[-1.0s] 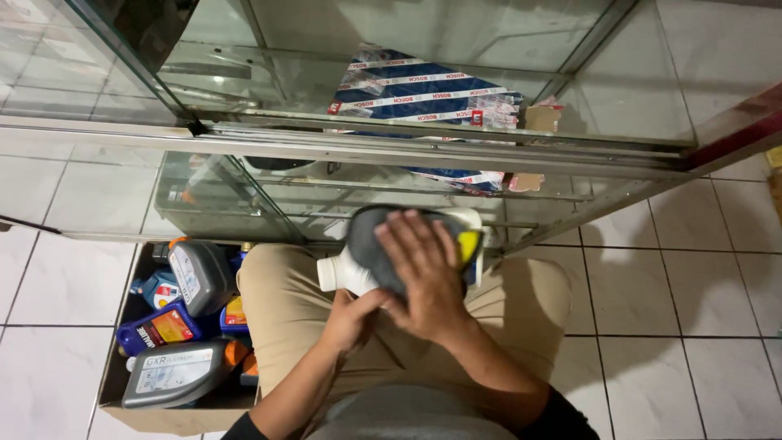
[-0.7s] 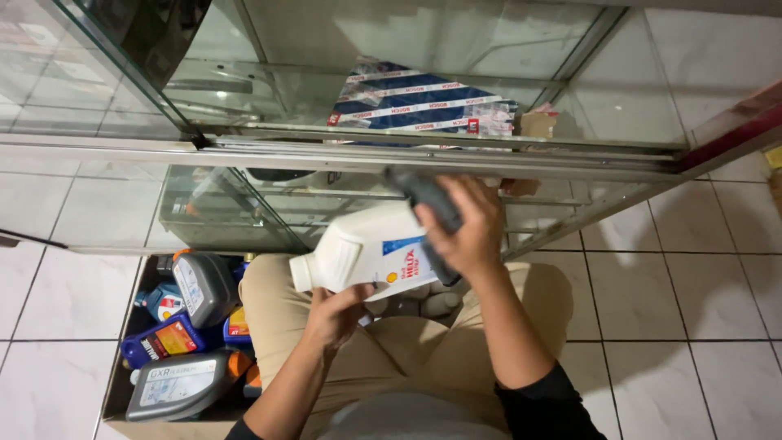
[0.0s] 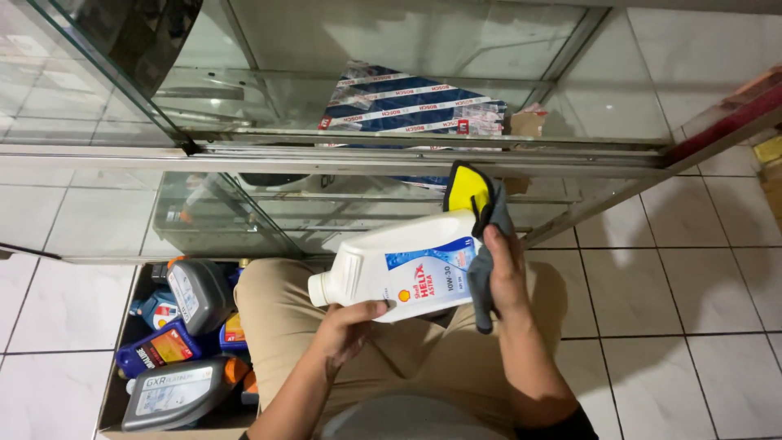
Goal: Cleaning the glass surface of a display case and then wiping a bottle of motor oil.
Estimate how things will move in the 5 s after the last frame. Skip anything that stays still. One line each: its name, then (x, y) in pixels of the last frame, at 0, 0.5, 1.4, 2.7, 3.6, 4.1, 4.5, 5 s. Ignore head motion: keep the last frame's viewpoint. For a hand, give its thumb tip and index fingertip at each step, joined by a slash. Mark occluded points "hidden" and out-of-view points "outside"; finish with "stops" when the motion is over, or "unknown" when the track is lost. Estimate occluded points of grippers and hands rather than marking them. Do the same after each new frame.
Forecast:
white Shell Helix motor oil bottle: (401, 269) (410, 271) (384, 263) (383, 246) (403, 281) (399, 275) (394, 272) (396, 278)
gray and yellow cleaning cloth: (481, 238) (491, 245) (436, 255) (426, 247) (444, 279) (442, 272) (431, 267) (423, 260)
left hand: (376, 304)/(379, 272) (377, 300)/(384, 265) (367, 287)/(373, 266) (368, 283)/(372, 254) (385, 311)/(393, 291) (378, 304)/(384, 286) (372, 301)/(379, 284) (385, 310)/(389, 285)
right hand: (489, 232)/(470, 222) (495, 252)/(478, 264) (427, 269)/(448, 226) (408, 281)/(412, 238) (431, 266)/(445, 229) (425, 267)/(436, 229) (408, 265)/(417, 223) (408, 230)/(419, 219)

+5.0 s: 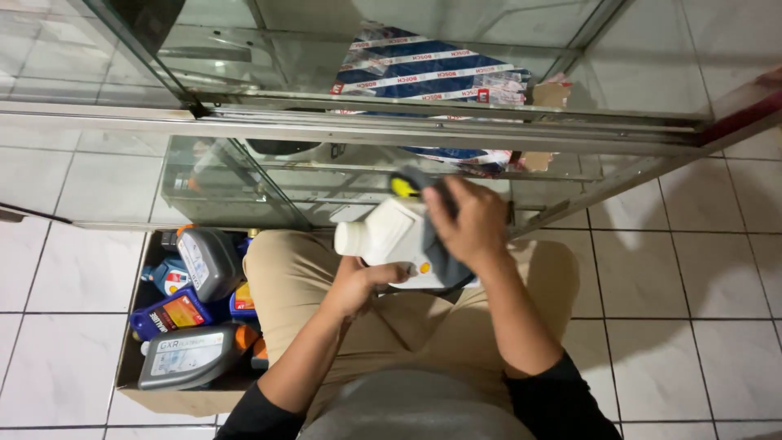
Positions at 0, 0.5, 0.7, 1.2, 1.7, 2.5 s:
white Shell Helix motor oil bottle: (409, 246) (409, 242) (398, 239) (418, 195) (408, 218) (433, 218)
gray and yellow cleaning cloth: (440, 226) (422, 228) (455, 226) (482, 231) (459, 234) (418, 263)
left hand: (398, 277)/(402, 253) (402, 276)/(406, 244) (379, 268)/(382, 229) (413, 270)/(403, 221) (409, 303)/(410, 248) (403, 318)/(411, 274)
right hand: (425, 194)/(436, 184) (424, 196)/(432, 183) (450, 195)/(459, 192) (473, 228)/(468, 210) (441, 235)/(455, 198) (392, 317)/(371, 257)

